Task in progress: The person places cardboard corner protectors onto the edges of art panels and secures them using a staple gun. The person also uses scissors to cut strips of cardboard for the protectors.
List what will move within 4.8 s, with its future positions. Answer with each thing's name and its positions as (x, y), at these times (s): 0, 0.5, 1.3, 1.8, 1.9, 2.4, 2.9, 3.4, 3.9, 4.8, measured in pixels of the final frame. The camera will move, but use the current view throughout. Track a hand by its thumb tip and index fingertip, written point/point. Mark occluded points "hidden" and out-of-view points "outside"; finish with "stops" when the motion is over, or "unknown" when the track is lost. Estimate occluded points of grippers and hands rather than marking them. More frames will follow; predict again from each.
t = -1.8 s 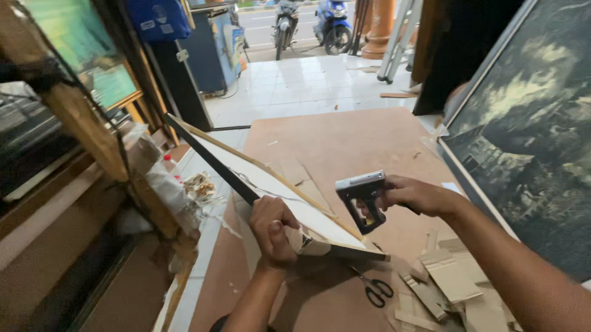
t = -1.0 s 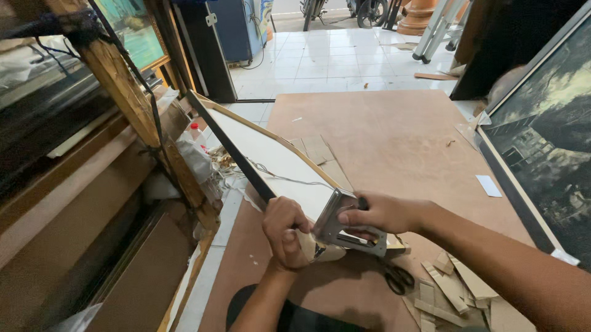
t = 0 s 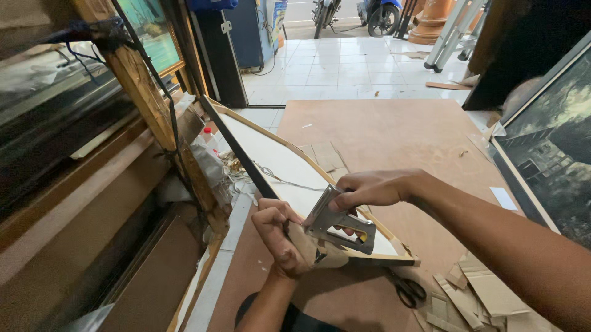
black art panel with white leaf pattern: (286, 180) (293, 182) (367, 136) (353, 149) (350, 149) (365, 147) (394, 152) (408, 154) (411, 162) (406, 158)
metal staple gun: (340, 223) (353, 216) (504, 282) hidden hidden hidden hidden hidden (496, 295) (496, 295)
cardboard corner protector: (316, 249) (332, 250) (426, 195) (478, 164) (497, 150) (565, 112) (590, 47) (542, 36) hidden hidden
left hand: (289, 254)/(284, 227) (307, 256)/(308, 228) (559, 144)/(504, 149) (323, 77)/(328, 72) (274, 95)/(282, 95) (215, 135)/(226, 131) (257, 104)/(275, 107) (276, 145)/(304, 135) (276, 140)/(283, 137) (273, 141)/(279, 136)
right hand: (332, 214)/(347, 225) (351, 218)/(359, 217) (485, 239)/(495, 244) (376, 138)/(378, 104) (393, 131)/(389, 108) (357, 85)/(368, 73) (410, 54)/(419, 51) (392, 161)/(408, 149) (412, 278)/(419, 272) (362, 266)/(361, 262)

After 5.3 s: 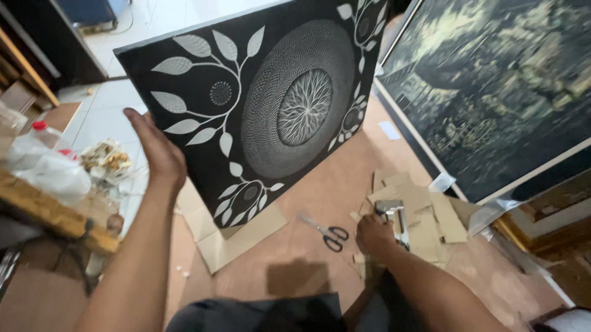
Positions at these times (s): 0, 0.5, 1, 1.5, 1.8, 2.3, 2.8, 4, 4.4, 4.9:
black art panel with white leaf pattern: (304, 108) (312, 95) (297, 90) (314, 101) (318, 108) (320, 108) (312, 106) (316, 103) (313, 106) (289, 101)
creased rectangular cardboard piece: hidden hidden hidden hidden hidden hidden hidden (391, 210) (393, 203) (314, 202)
folded cardboard strip: hidden hidden hidden (368, 217) (345, 194) (342, 214) stops
left hand: (117, 105)/(142, 95) (141, 44)/(172, 41) (121, 43)/(144, 38) (136, 92)/(149, 92) (158, 104)/(168, 97) (173, 112)/(168, 108) (148, 105)/(155, 93) (145, 119)/(153, 102) (150, 117)/(163, 97) (187, 169)/(197, 170)
right hand: (355, 236)/(360, 226) (359, 223)/(362, 217) (296, 205)/(293, 200) (370, 232)/(360, 224) (345, 189)/(345, 187) (348, 234)/(348, 223) (361, 248)/(361, 237) (412, 222)/(409, 223) (423, 212)/(439, 219) (331, 216)/(330, 219)

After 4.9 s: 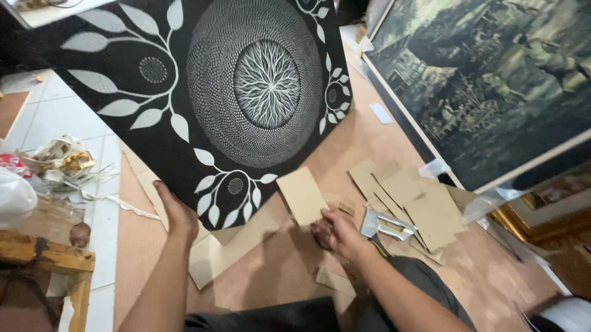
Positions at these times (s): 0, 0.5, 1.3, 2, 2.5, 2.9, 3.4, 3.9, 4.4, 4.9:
black art panel with white leaf pattern: (267, 85) (240, 119) (237, 142) stops
black-handled scissors: hidden hidden (322, 241) (288, 293) (283, 293) (287, 295) (292, 291) (294, 287) (327, 266) (354, 242)
creased rectangular cardboard piece: (302, 196) (297, 223) (258, 251) (236, 244) (242, 246) (246, 248) (260, 250) (270, 258) (284, 264) (286, 246)
narrow cardboard offcut: hidden hidden hidden hidden hidden hidden hidden (280, 279) (338, 262) (371, 261)
left hand: (147, 173)/(164, 170) (160, 188)/(179, 184) (271, 266)/(264, 264) (242, 257)/(238, 269) (251, 259)/(247, 260) (254, 258)/(244, 277) (272, 262)/(268, 270) (285, 273)/(288, 271) (296, 282)/(295, 271) (290, 259)/(292, 255)
right hand: (321, 211)/(320, 214) (316, 237)/(316, 232) (321, 258)/(335, 251) (288, 305)/(292, 302) (279, 299)/(287, 303) (279, 300)/(288, 303) (280, 291)/(287, 296) (281, 281)/(296, 295) (327, 253)/(318, 260) (342, 245)/(354, 254)

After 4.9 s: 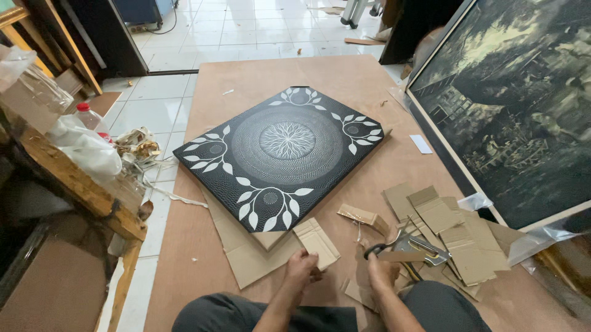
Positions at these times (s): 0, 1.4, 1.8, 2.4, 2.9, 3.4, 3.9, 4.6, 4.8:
black art panel with white leaf pattern: (287, 140) (284, 130) (292, 105) (336, 97) (358, 104) (358, 99) (353, 112) stops
creased rectangular cardboard piece: (317, 243) (338, 234) hidden hidden hidden hidden hidden hidden hidden
narrow cardboard offcut: (401, 256) (376, 230) (376, 230) hidden hidden hidden hidden hidden hidden
left hand: (321, 251)/(323, 249) (235, 203)/(238, 205) (219, 173)/(241, 182) (169, 57)/(221, 51) (185, 94)/(239, 80) (188, 96)/(256, 75) (202, 100)/(265, 81) (201, 98)/(260, 80) (202, 95)/(259, 78)
right hand: (371, 249)/(382, 263) (287, 212)/(292, 219) (295, 202)/(307, 199) (291, 176)/(304, 183) (201, 107)/(248, 48) (250, 116)/(269, 51) (252, 44)/(238, 55) (257, 80)/(237, 59) (242, 69)/(233, 56)

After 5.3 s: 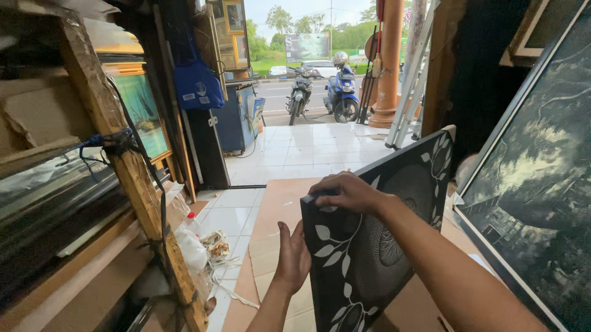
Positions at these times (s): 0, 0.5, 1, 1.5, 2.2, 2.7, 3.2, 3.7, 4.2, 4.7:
black art panel with white leaf pattern: (392, 240) (390, 245) (393, 231) (396, 224) (374, 231) (347, 249) (338, 260) (341, 259) stops
cardboard corner protector: (450, 130) (447, 132) (439, 132) (441, 129) (401, 137) (337, 158) (315, 174) (321, 169) stops
left hand: (279, 226)/(318, 212) (278, 225)/(318, 211) (288, 222)/(314, 212) (309, 195)/(305, 195) (278, 197)/(281, 194) (204, 234)/(239, 237) (183, 274)/(226, 263) (209, 271)/(230, 263) (229, 279)/(233, 262) (215, 287)/(230, 264)
right hand: (309, 208)/(301, 198) (309, 203)/(296, 196) (323, 177)/(301, 178) (333, 185)/(303, 172) (276, 286)/(297, 241) (271, 331)/(261, 283) outside/(253, 307) outside/(259, 309) stops

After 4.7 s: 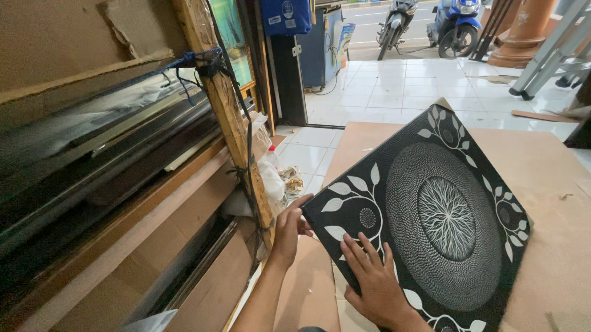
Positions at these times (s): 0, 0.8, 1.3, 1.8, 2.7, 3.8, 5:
black art panel with white leaf pattern: (445, 218) (447, 220) (448, 219) (447, 219) (475, 208) (469, 192) (486, 211)
creased rectangular cardboard piece: hidden hidden hidden hidden hidden (434, 248) (368, 157)
cardboard corner protector: (441, 102) (443, 102) (445, 102) (445, 101) (543, 80) outside outside
left hand: (299, 215)/(313, 197) (303, 214)/(315, 197) (302, 215)/(316, 197) (308, 212)/(317, 195) (301, 158)/(335, 150) (308, 134)/(325, 119) (373, 175)/(362, 166)
right hand: (348, 291)/(340, 248) (349, 292)/(341, 247) (349, 292)/(341, 247) (348, 291)/(340, 246) (348, 247)/(358, 208) (447, 270)/(452, 266) (394, 145)/(393, 129)

